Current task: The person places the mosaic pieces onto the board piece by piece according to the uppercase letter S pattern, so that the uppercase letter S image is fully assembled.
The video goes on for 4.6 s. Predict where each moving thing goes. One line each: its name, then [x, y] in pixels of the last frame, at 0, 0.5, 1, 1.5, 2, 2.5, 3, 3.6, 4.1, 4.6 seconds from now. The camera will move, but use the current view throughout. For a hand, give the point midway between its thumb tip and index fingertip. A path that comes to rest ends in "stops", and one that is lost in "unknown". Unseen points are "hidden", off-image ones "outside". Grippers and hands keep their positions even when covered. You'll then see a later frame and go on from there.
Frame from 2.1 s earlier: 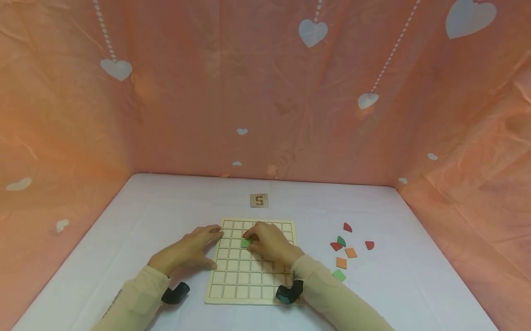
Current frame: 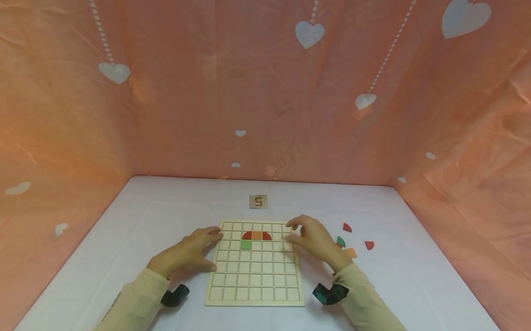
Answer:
right hand: [283, 233] [302, 222] [313, 216] [324, 217] [338, 220] [341, 225] [345, 234] [351, 255] [351, 256] [364, 250]

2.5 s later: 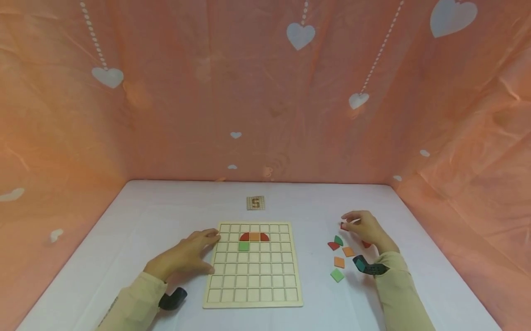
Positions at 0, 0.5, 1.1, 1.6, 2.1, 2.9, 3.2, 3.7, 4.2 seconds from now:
red quarter-circle tile: [367, 246] [367, 246] [367, 246] [367, 246] [367, 246] [365, 241] [358, 233] [339, 224] [320, 226]
right hand: [338, 224] [342, 233] [349, 253] [349, 254] [361, 248] [361, 244] [353, 238] [333, 228] [315, 229]

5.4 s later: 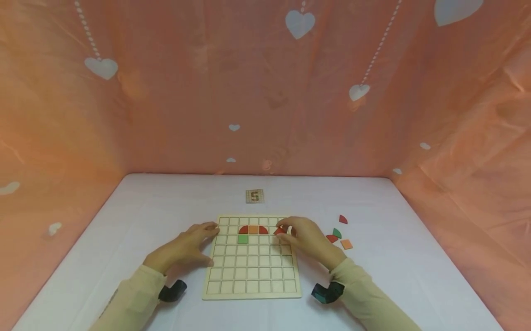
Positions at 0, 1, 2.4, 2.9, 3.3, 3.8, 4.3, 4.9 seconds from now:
red quarter-circle tile: [279, 232] [256, 242] [241, 249] stops
right hand: [274, 232] [251, 243] [238, 248] [237, 248] [237, 249] [239, 249] [241, 248] [262, 238]

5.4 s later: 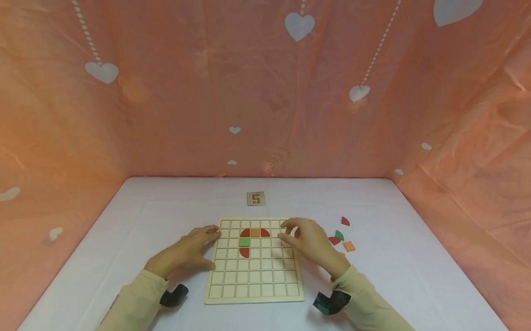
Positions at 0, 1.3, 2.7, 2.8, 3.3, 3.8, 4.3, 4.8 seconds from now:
orange square tile: [349, 246] [349, 246] [348, 247] [349, 247] [349, 243] [345, 233] [330, 220] [312, 225]
right hand: [276, 233] [328, 214] [348, 249] [348, 248] [347, 246] [344, 236] [329, 223] [311, 229]

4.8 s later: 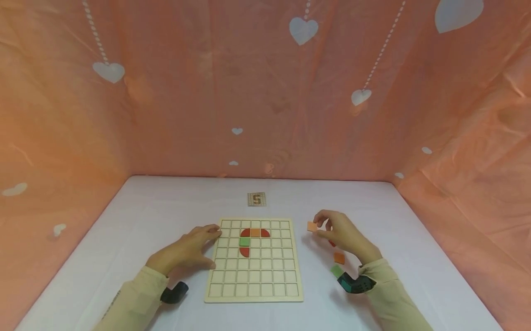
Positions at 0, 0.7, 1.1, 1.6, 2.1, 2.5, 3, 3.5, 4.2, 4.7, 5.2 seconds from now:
orange square tile: [312, 226] [278, 241] [265, 246] [257, 251] stops
right hand: [311, 229] [277, 243] [263, 249] [254, 254] [252, 254] [252, 254] [252, 254] [253, 252] [267, 239] [284, 228] [303, 216]

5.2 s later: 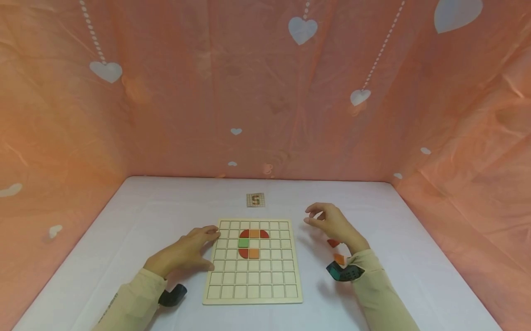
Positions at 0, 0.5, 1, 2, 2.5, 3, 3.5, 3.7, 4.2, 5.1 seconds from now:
dark green quarter-circle tile: [338, 237] [338, 237] [338, 237] [338, 237] [338, 237] [335, 233] [328, 229] [325, 229] [316, 230] [298, 233]
right hand: [302, 217] [314, 214] [324, 225] [334, 238] [335, 240] [332, 235] [325, 232] [322, 232] [313, 232] [295, 234]

